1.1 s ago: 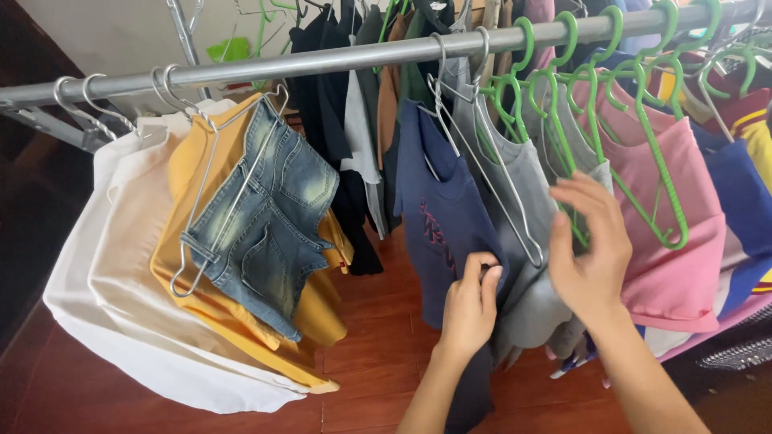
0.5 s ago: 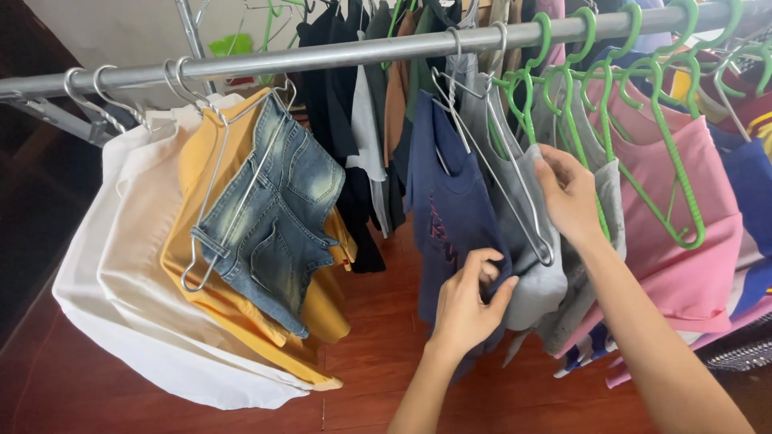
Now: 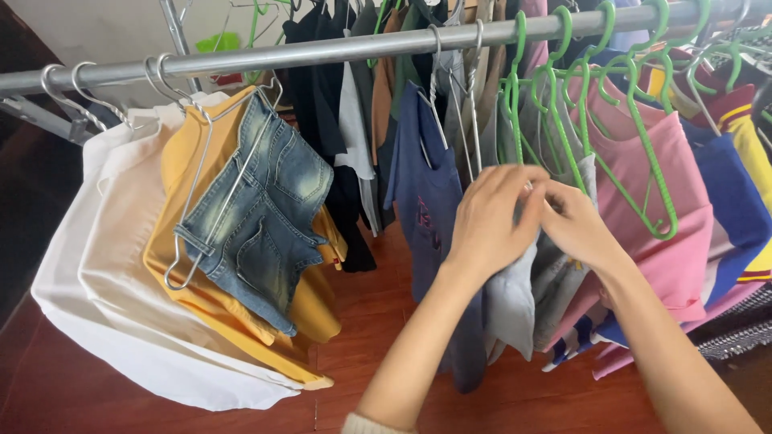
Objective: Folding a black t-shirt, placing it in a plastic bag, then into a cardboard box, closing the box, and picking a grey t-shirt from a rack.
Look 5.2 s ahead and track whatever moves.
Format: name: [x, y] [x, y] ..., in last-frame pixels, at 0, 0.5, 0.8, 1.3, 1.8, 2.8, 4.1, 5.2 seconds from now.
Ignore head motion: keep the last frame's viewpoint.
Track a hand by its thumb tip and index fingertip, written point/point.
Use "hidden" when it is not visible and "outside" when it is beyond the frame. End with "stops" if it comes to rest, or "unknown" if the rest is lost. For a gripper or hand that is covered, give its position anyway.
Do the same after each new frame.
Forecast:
light grey LAAS t-shirt: [511, 277] [522, 273] [509, 297] [494, 305] [518, 329] [674, 367] outside outside
green plastic hanger: [511, 118] [543, 119] [525, 130] [549, 136] [522, 142] [512, 156] hidden hidden
left hand: [538, 191]/[542, 176] [553, 172]/[547, 142] [524, 154]/[530, 131] [539, 98]/[559, 100] [560, 171]/[548, 157] [571, 326]/[548, 315] outside outside
right hand: [526, 191]/[525, 209] [552, 236]/[574, 252] [529, 292]/[553, 295] [517, 275]/[517, 262] [577, 257]/[561, 242] outside outside outside

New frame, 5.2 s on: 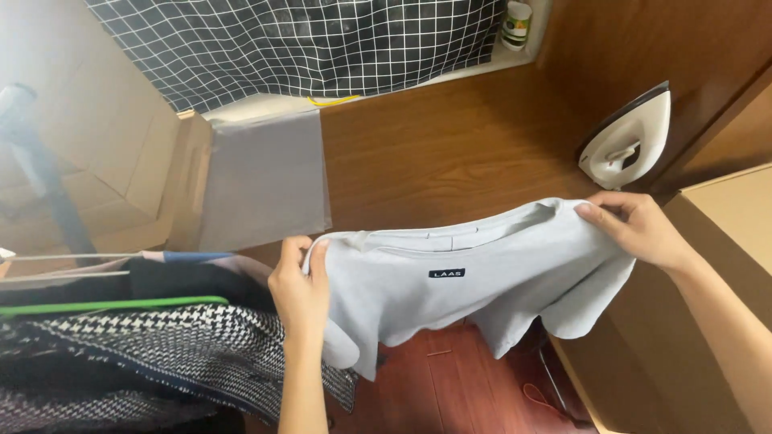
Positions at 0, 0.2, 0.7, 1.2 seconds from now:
light grey LAAS t-shirt: [458, 287] [480, 263] [470, 205] [454, 162]
left hand: [325, 245]/[314, 255] [353, 243]/[326, 264] [347, 176]/[343, 184] [357, 123]/[353, 131]
right hand: [583, 206]/[580, 220] [595, 176]/[594, 186] [567, 125]/[564, 132] [523, 87]/[522, 94]

